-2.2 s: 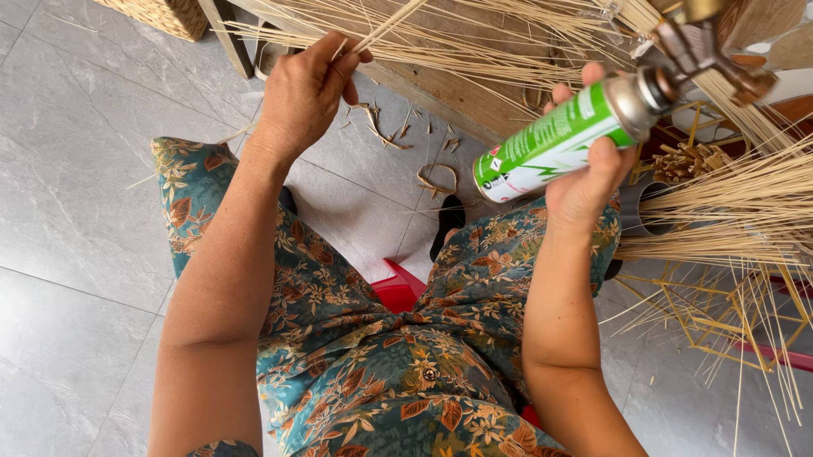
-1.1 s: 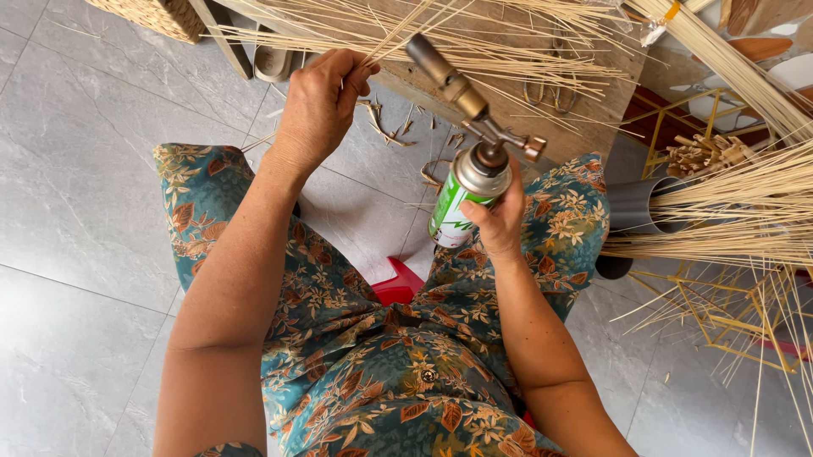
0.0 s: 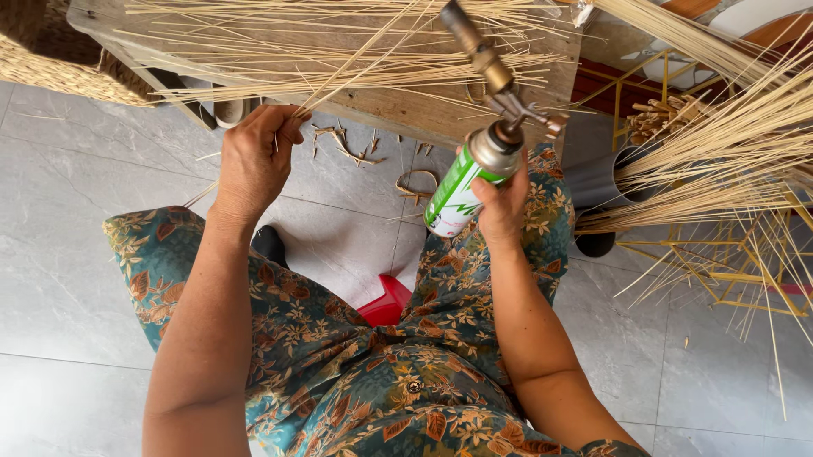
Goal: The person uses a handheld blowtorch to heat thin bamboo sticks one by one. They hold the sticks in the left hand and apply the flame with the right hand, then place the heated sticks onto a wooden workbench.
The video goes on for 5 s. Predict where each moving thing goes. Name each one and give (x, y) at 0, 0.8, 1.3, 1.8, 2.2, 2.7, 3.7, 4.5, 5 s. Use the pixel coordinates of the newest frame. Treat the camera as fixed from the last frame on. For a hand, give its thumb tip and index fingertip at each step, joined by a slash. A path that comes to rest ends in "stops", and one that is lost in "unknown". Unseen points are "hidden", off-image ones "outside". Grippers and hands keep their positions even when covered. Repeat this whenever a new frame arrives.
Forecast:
blowtorch with green and white gas canister: (489, 155) (562, 136) (602, 128) (626, 106) (587, 126) (514, 108) (491, 108) stops
small bunch of thin bamboo sticks: (328, 89) (339, 88) (285, 48) (242, 32) (184, 58) (265, 105) (302, 108) (286, 46) (366, 57)
left hand: (297, 117)/(301, 115) (295, 123)/(302, 124) (252, 109)/(263, 108) (198, 110)/(211, 113) (168, 86)/(184, 102) (269, 132)/(286, 141) (305, 135)/(326, 142) (287, 72)/(302, 80) (352, 77)/(367, 105)
right hand: (477, 181)/(495, 131) (499, 170)/(519, 122) (528, 167)/(550, 126) (525, 154)/(549, 109) (533, 136)/(580, 97) (484, 120)/(520, 80) (502, 144)/(503, 132) (402, 78)/(379, 69) (371, 54)/(355, 48)

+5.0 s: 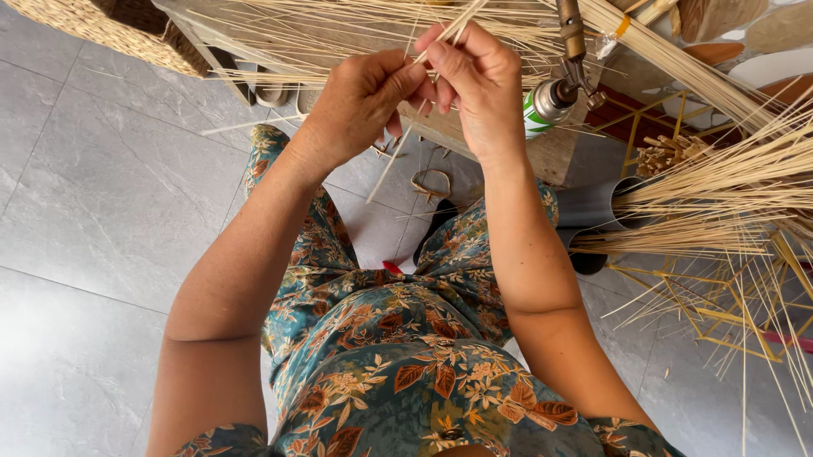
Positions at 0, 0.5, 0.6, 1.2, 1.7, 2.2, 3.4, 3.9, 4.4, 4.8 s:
small bunch of thin bamboo sticks: (432, 48) (508, 27) (530, 30) (441, 55) (409, 61) (413, 74) (420, 85) (409, 87) (338, 86) (346, 93)
left hand: (417, 64)/(424, 92) (260, 62)/(276, 79) (216, 65)/(215, 59) (399, 114)/(410, 132) (400, 106)/(417, 117) (402, 111)/(426, 138) (397, 133)/(414, 151) (372, 150)/(390, 163) (327, 139)/(350, 141) (332, 141)/(355, 141)
right hand: (438, 45)/(424, 39) (545, 5)/(530, 9) (565, 8)/(547, 16) (465, 49)/(450, 39) (427, 70)/(419, 41) (440, 55)/(431, 56) (430, 93)/(418, 67) (602, 31)/(601, 11) (542, 133)/(594, 105) (517, 125)/(571, 93)

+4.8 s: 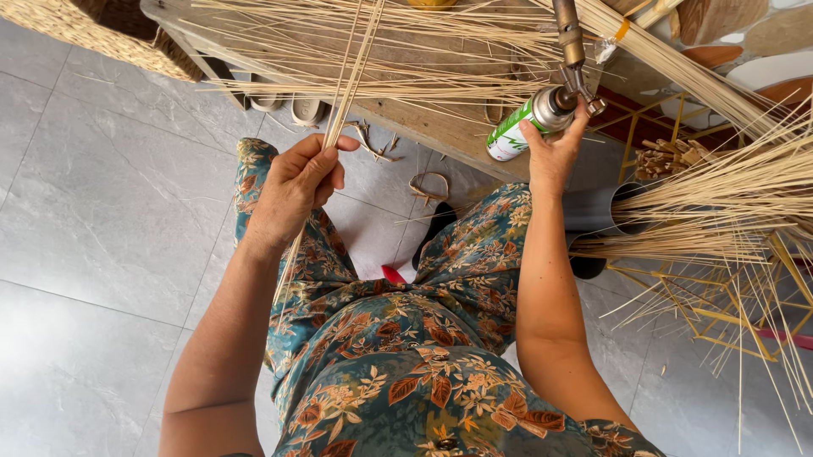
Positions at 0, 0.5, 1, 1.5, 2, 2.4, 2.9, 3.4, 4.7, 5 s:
blowtorch with green and white gas canister: (544, 112) (473, 167) (445, 180) (522, 154) (593, 121) (609, 103) (591, 106) (581, 109) (586, 145) (593, 129)
small bunch of thin bamboo sticks: (346, 96) (331, 91) (345, 96) (362, 73) (381, 78) (382, 82) (378, 91) (380, 94) hidden hidden
left hand: (332, 145)/(356, 145) (318, 132)/(346, 136) (329, 141)/(350, 150) (316, 155)/(336, 161) (304, 174)/(326, 182) (302, 180)/(324, 186) (290, 193)/(313, 199) (290, 197)/(312, 204) unknown
right hand: (520, 125)/(576, 92) (480, 185)/(516, 138) (449, 192)/(484, 138) (477, 181)/(514, 134) (508, 156)/(555, 111) (514, 141)/(568, 95) (516, 139)/(561, 99) (509, 141)/(548, 104) (529, 207)/(575, 180) (527, 203)/(574, 176)

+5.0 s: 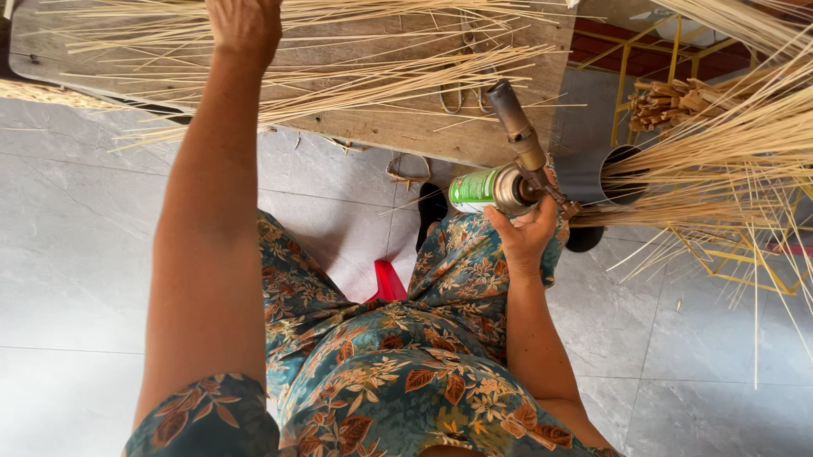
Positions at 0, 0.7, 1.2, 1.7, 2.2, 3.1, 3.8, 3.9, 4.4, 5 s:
small bunch of thin bamboo sticks: hidden hidden hidden hidden hidden (359, 52) (380, 44) (377, 47) (377, 41) (382, 33)
left hand: outside/(261, 9) (334, 74)/(324, 52) (329, 49)/(320, 42) (349, 106)/(336, 81) (351, 56)/(335, 60) (339, 54)/(329, 55) (357, 49)/(360, 46) (361, 53)/(363, 53) (358, 43)/(361, 41) (360, 50)/(358, 47)
right hand: (490, 211)/(535, 173) (484, 208)/(531, 166) (481, 207)/(525, 165) (482, 205)/(519, 171) stops

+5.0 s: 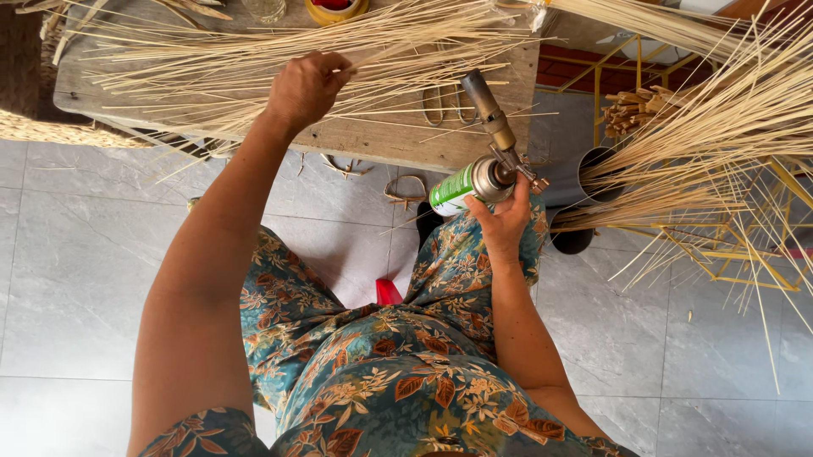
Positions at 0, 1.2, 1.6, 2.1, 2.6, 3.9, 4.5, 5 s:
blowtorch with green and white gas canister: (488, 179) (442, 202) (456, 176) (477, 168) (526, 117) (471, 146) (471, 150) (422, 189)
small bunch of thin bamboo sticks: (368, 53) (301, 101) (309, 107) (314, 91) (315, 91) (286, 102) (269, 106) (274, 107)
left hand: (349, 69)/(347, 67) (262, 183)/(279, 173) (262, 193)/(282, 184) (254, 196)/(274, 190) (251, 201)/(271, 196) (236, 197)/(257, 191) (238, 192)/(259, 185) (253, 179)/(275, 183)
right hand: (470, 198)/(501, 165) (428, 228)/(453, 178) (439, 201)/(469, 152) (460, 193)/(493, 145) (499, 143)/(553, 91) (457, 180)/(488, 123) (451, 180)/(488, 122) (414, 219)/(430, 169)

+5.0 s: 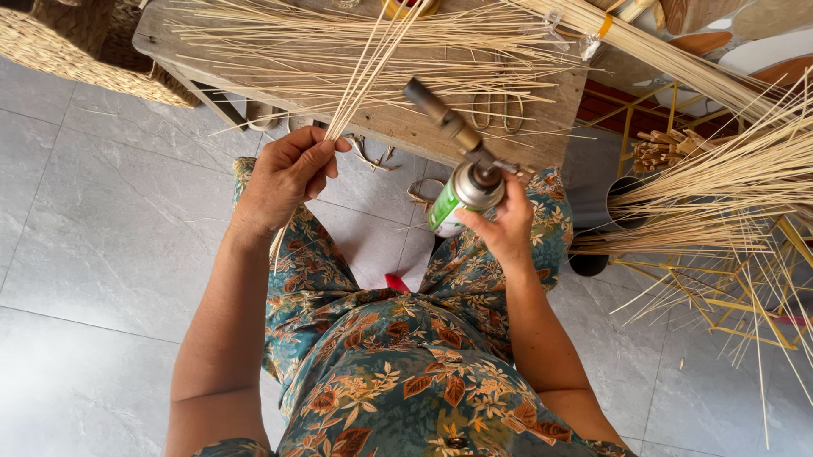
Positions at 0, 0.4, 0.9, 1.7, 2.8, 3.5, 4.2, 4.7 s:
blowtorch with green and white gas canister: (474, 185) (488, 179) (507, 166) (522, 149) (457, 192) (510, 135) (485, 102) (486, 97)
small bunch of thin bamboo sticks: (363, 79) (372, 82) (378, 86) (384, 86) (356, 88) (262, 104) (196, 103) (214, 113)
left hand: (329, 141)/(346, 150) (334, 143)/(352, 148) (336, 151)/(354, 151) (336, 157)/(350, 149) (340, 129)/(360, 115) (275, 120)/(290, 114) (258, 121)/(264, 111) (301, 140)/(304, 130)
right hand: (460, 212)/(484, 168) (471, 205)/(501, 160) (485, 193)/(521, 148) (499, 174)/(543, 128) (445, 219)/(467, 167) (492, 157)/(533, 113) (469, 123)/(503, 80) (510, 144)/(518, 134)

